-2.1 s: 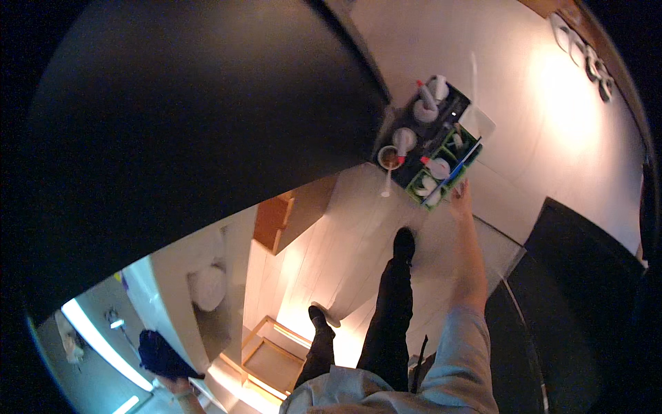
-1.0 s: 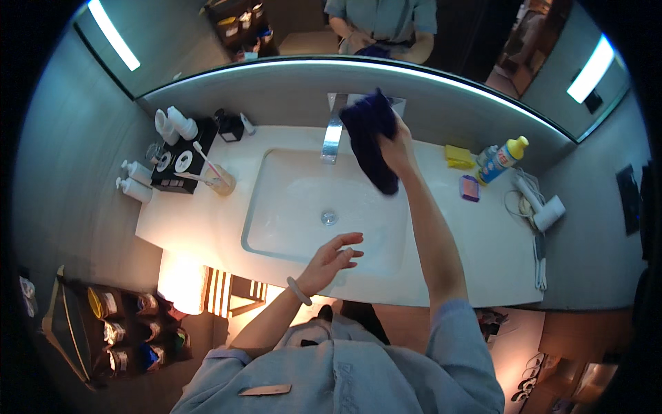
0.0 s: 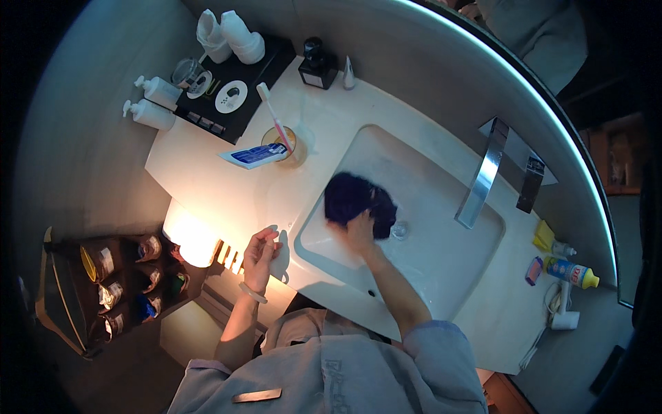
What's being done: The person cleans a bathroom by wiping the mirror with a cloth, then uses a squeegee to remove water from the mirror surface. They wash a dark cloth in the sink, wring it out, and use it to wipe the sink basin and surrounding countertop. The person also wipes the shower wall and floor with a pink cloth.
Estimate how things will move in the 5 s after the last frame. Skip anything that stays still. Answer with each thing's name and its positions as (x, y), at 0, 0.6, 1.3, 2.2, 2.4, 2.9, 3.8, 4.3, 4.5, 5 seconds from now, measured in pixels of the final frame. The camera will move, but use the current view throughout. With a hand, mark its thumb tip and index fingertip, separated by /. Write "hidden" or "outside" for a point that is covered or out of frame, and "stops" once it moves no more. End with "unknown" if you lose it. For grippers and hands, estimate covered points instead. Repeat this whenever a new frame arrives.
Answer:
dark blue cloth: (358, 203) (439, 239) (371, 186) (416, 273) (376, 267) (395, 190) (378, 252) (389, 231) (389, 233) (406, 226)
left hand: (271, 238)/(273, 231) (273, 240)/(275, 232) (270, 241)/(274, 237) (274, 239)/(279, 234) (274, 239)/(280, 234) (266, 237)/(271, 234) (382, 229)/(404, 235) (375, 210)/(384, 211) (379, 207)/(396, 211) (365, 208)/(363, 197)
right hand: (328, 225)/(348, 197) (407, 261)/(425, 245) (346, 216)/(355, 208) (392, 289)/(412, 282) (358, 283)/(371, 281) (378, 221)/(390, 209) (357, 260)/(373, 258) (404, 221)/(406, 219) (367, 236)/(376, 233) (458, 242)/(462, 238)

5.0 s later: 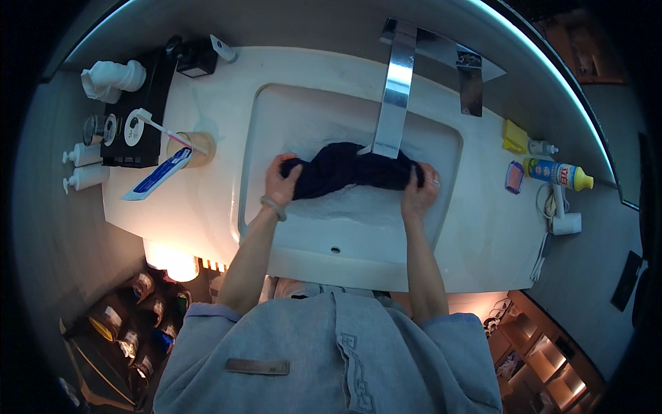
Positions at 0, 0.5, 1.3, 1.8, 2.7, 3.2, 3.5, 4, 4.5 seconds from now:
dark blue cloth: (350, 169) (336, 174) (321, 191) (338, 181) (338, 173) (411, 141) (389, 142) (399, 191) (386, 207)
left hand: (301, 166)/(296, 155) (262, 122)/(262, 113) (262, 150)/(255, 137) (310, 167)/(309, 167) (324, 172)/(336, 170) (325, 195)/(318, 177) (336, 207)/(345, 181) (371, 191)/(366, 193) (356, 197)/(385, 201)
right hand: (414, 169)/(418, 163) (349, 216)/(359, 193) (381, 234)/(386, 220) (353, 183)/(353, 162) (335, 195)/(333, 177) (443, 114)/(444, 97) (445, 137)/(444, 114) (426, 238)/(417, 211) (426, 173)/(427, 151)

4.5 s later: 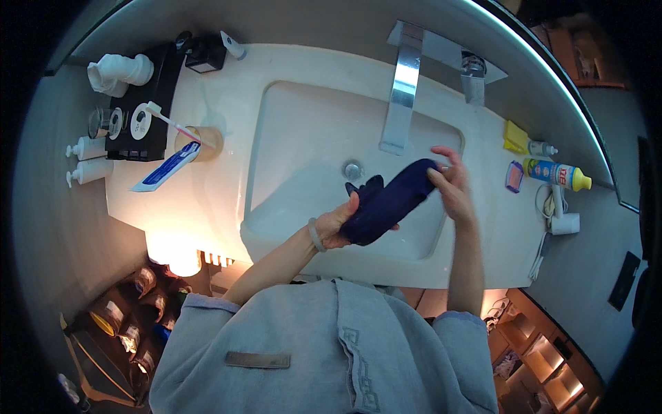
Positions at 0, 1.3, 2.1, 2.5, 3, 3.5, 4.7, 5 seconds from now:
dark blue cloth: (389, 203) (343, 193) (369, 207) (370, 222) (366, 215) (276, 257) (173, 300) hidden
left hand: (361, 192)/(388, 197) (340, 169)/(355, 176) (417, 251)/(406, 243) (403, 253)/(401, 249) (397, 246)/(395, 243) (255, 229)/(286, 228) (192, 296)/(187, 293) (182, 306)/(178, 305)
right hand: (428, 169)/(429, 149) (338, 234)/(337, 230) (351, 189)/(340, 194) (348, 209)/(343, 216) (348, 200)/(344, 206) (291, 315)/(291, 296) (157, 302)/(156, 299) (155, 277)/(153, 272)

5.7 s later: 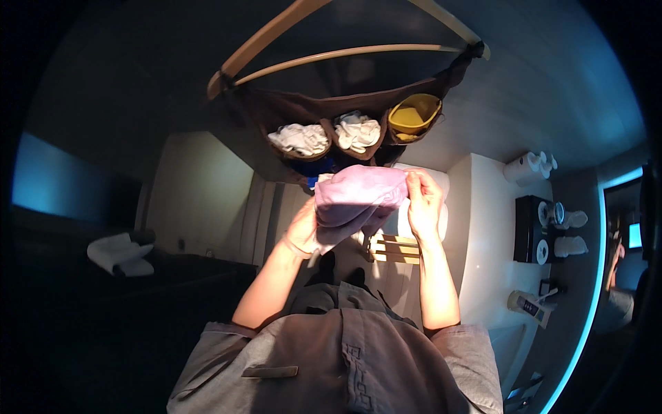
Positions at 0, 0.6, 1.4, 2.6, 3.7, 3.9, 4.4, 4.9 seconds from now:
pink-purple cloth: (357, 202) (291, 213) (415, 364) (451, 404) outside outside outside outside
left hand: (335, 196)/(350, 186) (240, 193)/(249, 199) (382, 327)/(402, 308) (471, 378)/(459, 398) (507, 407)/outside (517, 406)/(520, 410) outside outside
right hand: (406, 173)/(401, 174) (348, 208)/(343, 206) (390, 364)/(429, 352) outside outside outside outside (501, 409)/(498, 405)

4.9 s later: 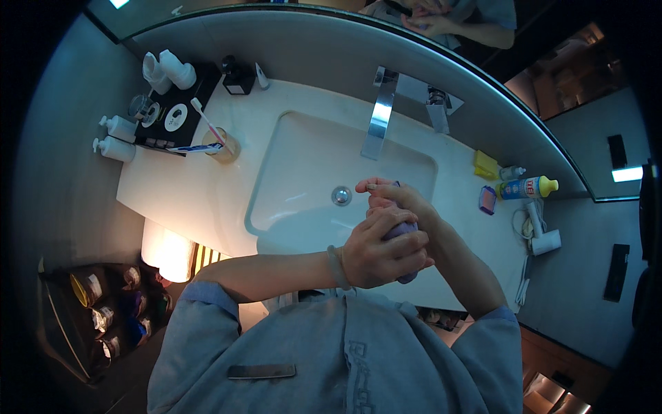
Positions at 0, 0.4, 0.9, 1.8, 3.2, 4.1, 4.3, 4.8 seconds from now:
pink-purple cloth: (401, 236) (400, 229) (385, 228) (381, 225) (588, 155) (346, 240) (348, 250) (255, 195)
left hand: (425, 265)/(420, 256) (419, 258)/(409, 256) (405, 256)/(405, 253) (375, 228)/(374, 206) (360, 221)/(364, 206) (320, 233)/(320, 248) (295, 234)/(301, 238) (210, 145)/(211, 141)
right hand: (373, 185)/(360, 190) (369, 199)/(360, 203) (366, 212)/(360, 215) (370, 248)/(382, 211) (567, 147)/(579, 162) (394, 243)/(394, 239) (394, 236)/(378, 239) (267, 205)/(263, 187)

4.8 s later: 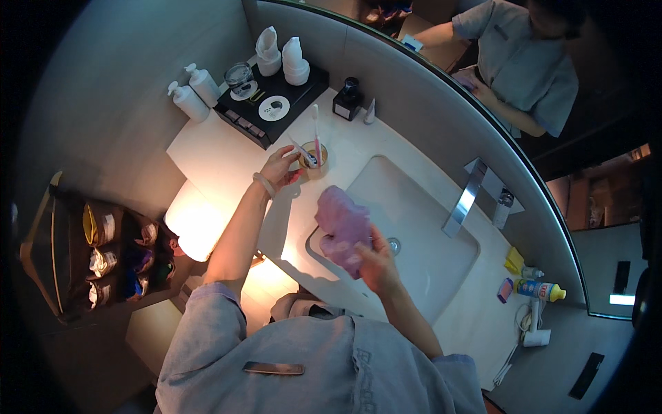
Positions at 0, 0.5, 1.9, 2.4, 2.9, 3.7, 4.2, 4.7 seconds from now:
pink-purple cloth: (343, 228) (306, 219) (420, 196) (458, 238) (441, 303) (376, 269) (429, 319) (493, 196)
amber cup with toothbrush and toothpaste: (312, 159) (310, 161) (316, 146) stops
left hand: (299, 152)/(297, 147) (306, 163)/(310, 151) (294, 141)/(296, 139) (323, 197)/(325, 197) (314, 219)/(319, 218) (355, 254)/(352, 256) (396, 279)/(392, 288) (397, 250)/(400, 248)
right hand: (355, 243)/(351, 222) (276, 247)/(271, 238) (429, 185)/(438, 178) (478, 233)/(489, 231) (443, 331)/(443, 329) (393, 304)/(412, 291) (486, 325)/(476, 289) (494, 188)/(503, 177)

